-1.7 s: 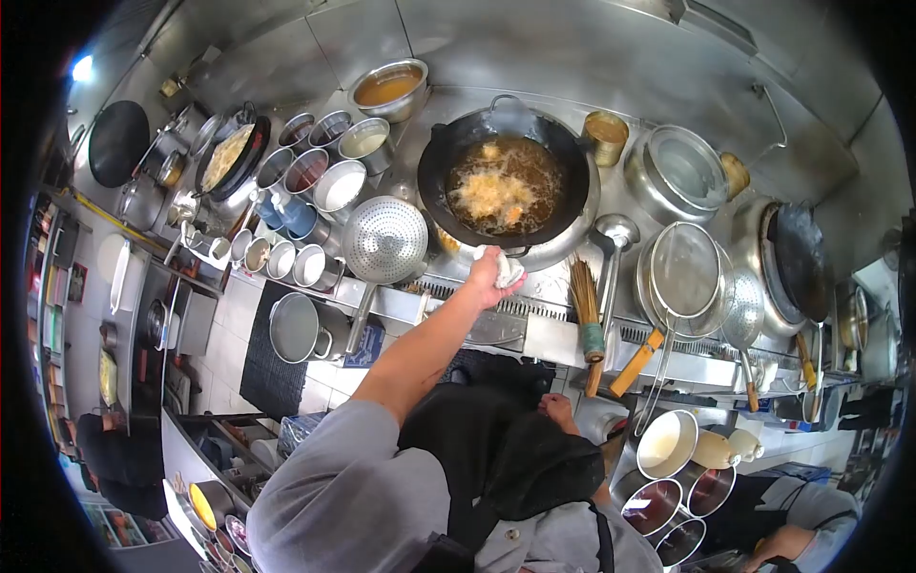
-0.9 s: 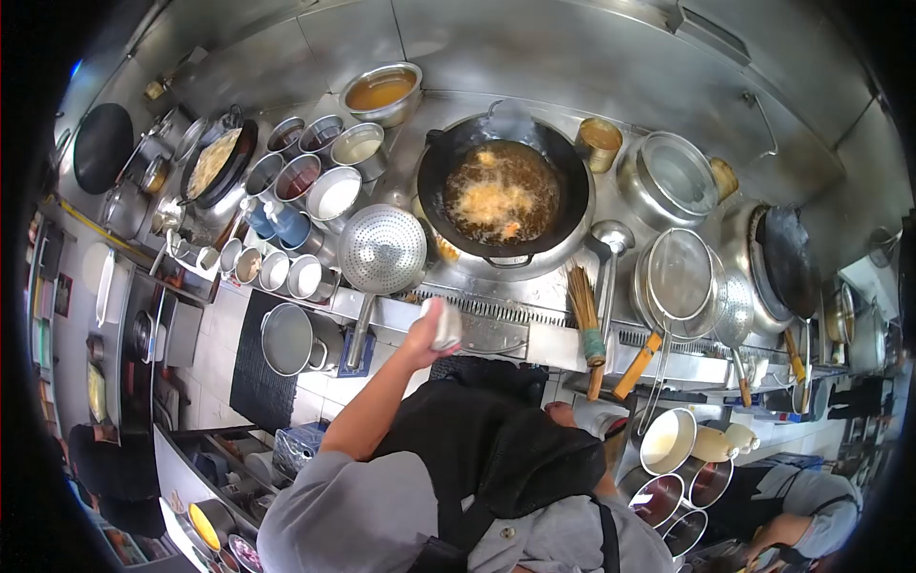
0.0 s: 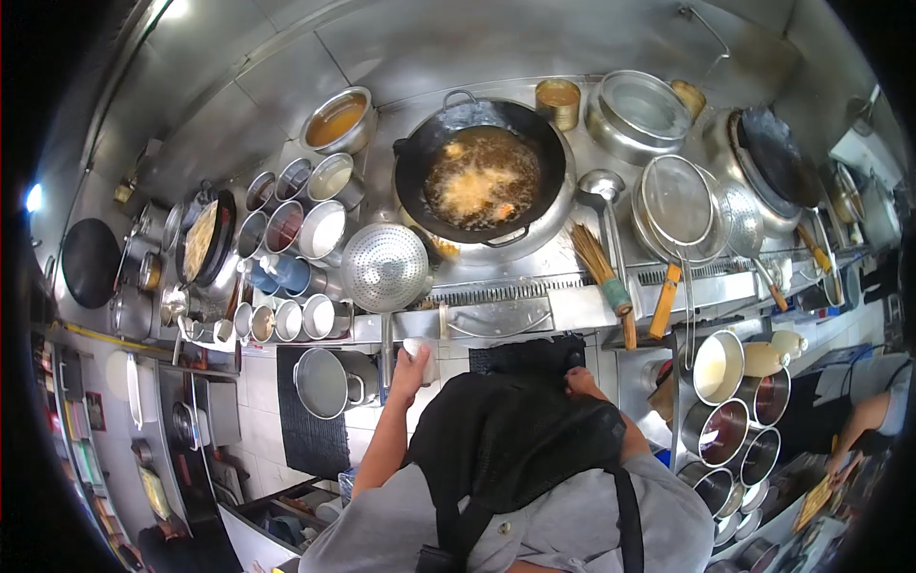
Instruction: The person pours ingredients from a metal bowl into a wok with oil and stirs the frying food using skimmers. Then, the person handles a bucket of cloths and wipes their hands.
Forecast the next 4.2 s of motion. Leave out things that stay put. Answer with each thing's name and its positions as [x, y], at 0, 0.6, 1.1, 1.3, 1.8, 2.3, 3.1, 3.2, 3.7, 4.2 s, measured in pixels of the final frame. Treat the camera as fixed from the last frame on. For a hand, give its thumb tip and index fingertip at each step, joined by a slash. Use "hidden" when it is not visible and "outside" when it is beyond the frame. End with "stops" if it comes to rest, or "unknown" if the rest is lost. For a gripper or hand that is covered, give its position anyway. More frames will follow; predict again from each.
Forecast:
small folded white cloth: [421, 357] [422, 319] stops
left hand: [426, 347]/[421, 351] [428, 322]/[418, 317] [416, 336]/[392, 324] [414, 357]/[393, 345] [437, 407]/[428, 400] [426, 422]/[417, 418] [515, 244]/[511, 239] [513, 244]/[510, 240] [519, 291]/[515, 268] [472, 433]/[464, 424]
right hand: [566, 378]/[564, 378] [571, 350]/[575, 345] [583, 330]/[579, 326] [583, 330]/[582, 327] [598, 332]/[593, 335] [594, 333]/[593, 338] [593, 339]/[591, 336] [591, 340]/[589, 339] [592, 332]/[592, 335] [563, 352]/[566, 354]

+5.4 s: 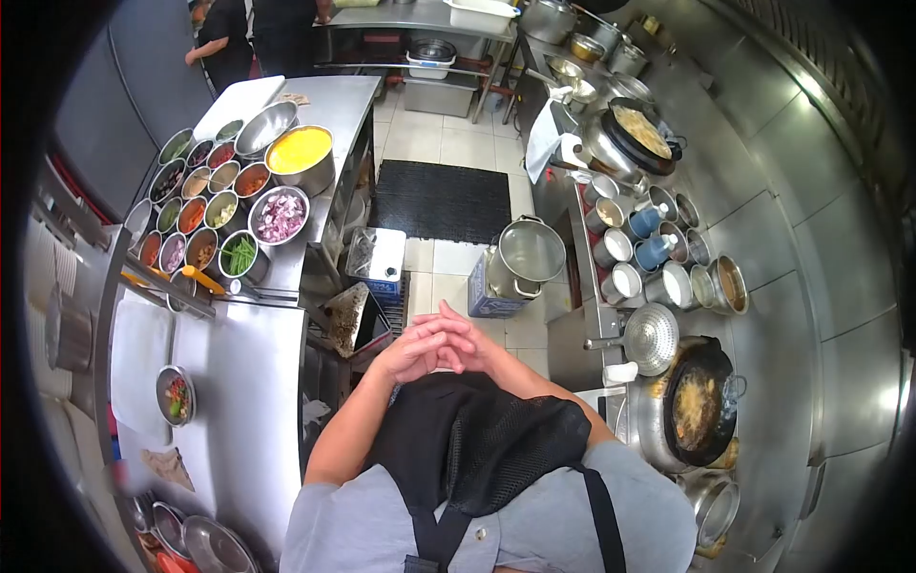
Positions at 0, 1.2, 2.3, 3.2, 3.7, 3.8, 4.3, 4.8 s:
white plastic bucket: hidden hidden [361, 191] [362, 205] [366, 202] [373, 199] [436, 175] [438, 184]
left hand: [437, 332]/[459, 333] [391, 424]/[392, 427] [380, 198]/[387, 206] [363, 206]/[366, 206] [379, 208]/[381, 205] [390, 206]/[391, 205] [433, 192]/[433, 199] [340, 177]/[333, 172]
right hand: [447, 303]/[420, 319] [432, 336]/[433, 338] [485, 210]/[482, 215] [451, 196]/[450, 200] [448, 194]/[448, 199] [448, 195]/[447, 200] [455, 189]/[458, 191] [456, 196]/[457, 198]

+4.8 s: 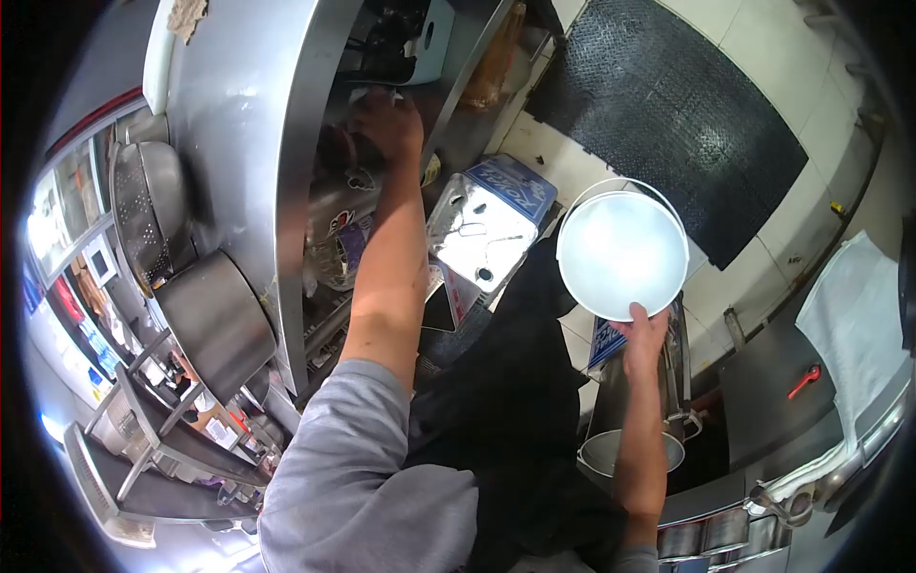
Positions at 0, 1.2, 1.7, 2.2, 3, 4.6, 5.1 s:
white plastic bucket: [623, 255] [660, 283] [765, 355] [888, 256] hidden hidden hidden
crumpled stained white rag: [381, 103] [692, 280] [692, 280] [692, 280] hidden hidden hidden
left hand: [402, 102]/[380, 92] [550, 266]/[543, 219] [679, 379]/[696, 328] [895, 276]/[890, 251] unknown
right hand: [636, 304]/[649, 287] [662, 357]/[670, 331] [760, 475]/[764, 441] unknown

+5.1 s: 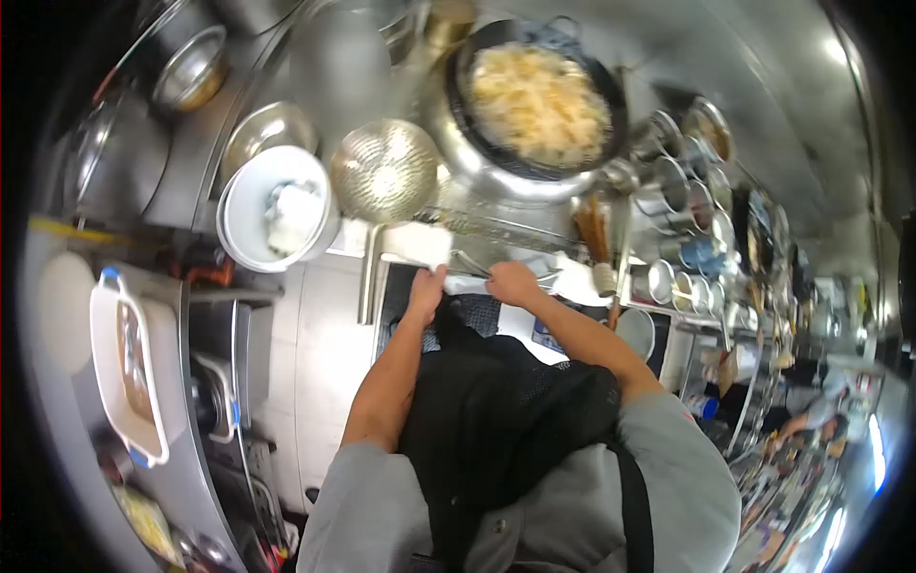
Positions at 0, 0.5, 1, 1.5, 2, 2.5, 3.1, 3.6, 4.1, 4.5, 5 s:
metal cover plate with handle: [501, 261] [519, 279] [558, 321] [592, 348] [595, 329] [597, 329] [594, 349] [587, 342] [624, 354] [520, 296] [488, 261]
large white towel: [472, 284] [459, 259] [499, 272] [517, 271] [552, 275] [590, 284] [601, 283] [615, 253] [503, 225] [367, 297] [353, 353]
left hand: [443, 265]/[440, 271] [443, 271]/[440, 270] [462, 271]/[458, 264] [534, 298]/[551, 265] [564, 295]/[574, 278] [602, 300]/[617, 286] [624, 284]/[633, 270] [651, 257]/[659, 245] [493, 191]/[502, 150] [322, 313]/[329, 288] [309, 367]/[300, 351]
right hand: [492, 282]/[496, 282] [515, 303]/[525, 303] [555, 346]/[566, 351] [597, 371]/[603, 383] [599, 350]/[604, 358] [601, 344]/[603, 350] [600, 351]/[591, 360] [588, 346]/[578, 355] [622, 363]/[615, 377] [518, 324]/[517, 322] [482, 285]/[479, 286]

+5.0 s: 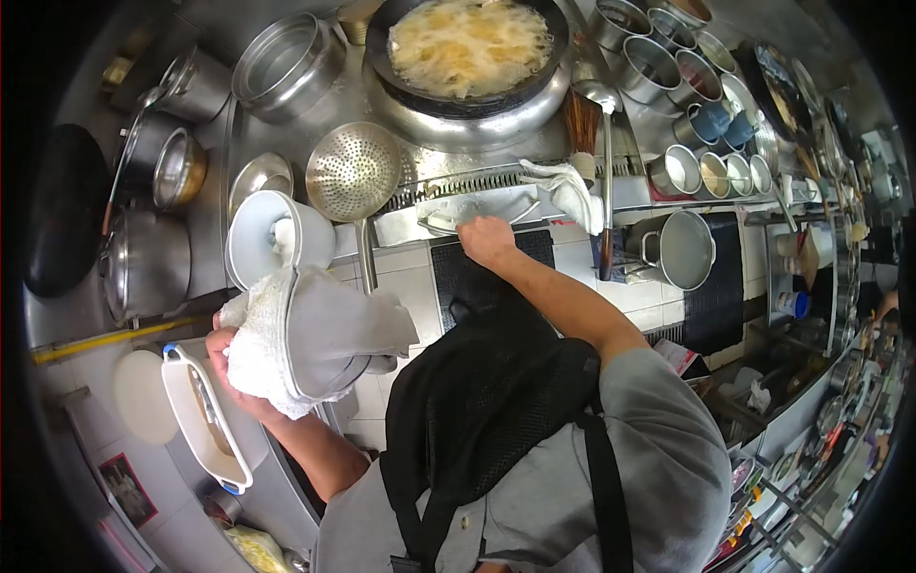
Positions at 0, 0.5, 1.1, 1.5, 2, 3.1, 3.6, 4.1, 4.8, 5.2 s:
metal cover plate with handle: [478, 212] [488, 207] [491, 206] [491, 206] [491, 206] [491, 206] [490, 208] [490, 211] [501, 211] [501, 208]
large white towel: [315, 337] [355, 307] [203, 276] [216, 250] [262, 255] stops
off-white dish cloth: [567, 192] [567, 192] [564, 180] [475, 139] [239, 270] hidden hidden hidden hidden hidden
long metal ladle with wooden handle: [607, 169] [607, 169] [607, 169] [607, 169] hidden [624, 139] [623, 131] [625, 124] [623, 132] [623, 132]
left hand: [239, 349]/[240, 340] [282, 314]/[281, 303] [135, 307]/[125, 283] [177, 245]/[171, 239] [238, 301]/[238, 303] [595, 190]/[593, 159] [546, 202]/[529, 195] [527, 223]/[502, 230] [527, 219]/[507, 226] [493, 213]/[475, 208]
right hand: [471, 237]/[471, 239] [482, 231]/[481, 229] [577, 172]/[589, 171] [479, 94]/[498, 110] [211, 235]/[232, 227] [633, 230]/[645, 206] [639, 219]/[650, 196] [631, 215]/[640, 185] [533, 218]/[536, 214] [531, 223]/[529, 206]

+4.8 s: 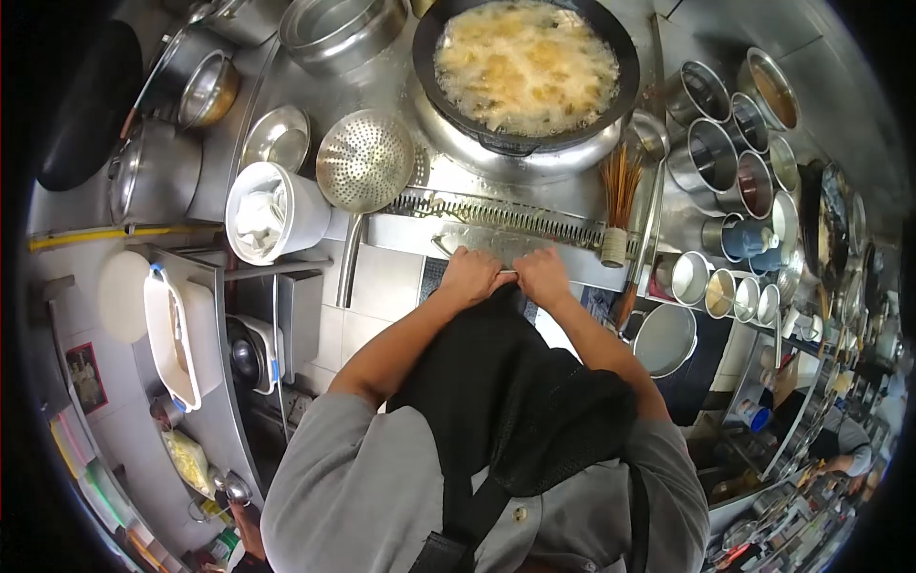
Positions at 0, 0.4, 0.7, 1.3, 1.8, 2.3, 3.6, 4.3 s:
white plastic bucket: [275, 213] [275, 213] [275, 213] [228, 245] [474, 356] [537, 443] [595, 478] [716, 442]
left hand: [511, 278]/[490, 274] [475, 269]/[461, 255] [229, 249]/[228, 256] [190, 275]/[196, 264] [409, 394]/[429, 348] [535, 438]/[545, 425] [579, 454]/[586, 448] [699, 432]/[702, 423]
right hand: [519, 275]/[523, 272] [513, 283]/[517, 267] [543, 309]/[552, 291] [473, 391]/[480, 383] [533, 493]/[538, 488] [475, 482]/[472, 480] [569, 497]/[573, 494] [694, 509]/[702, 510]

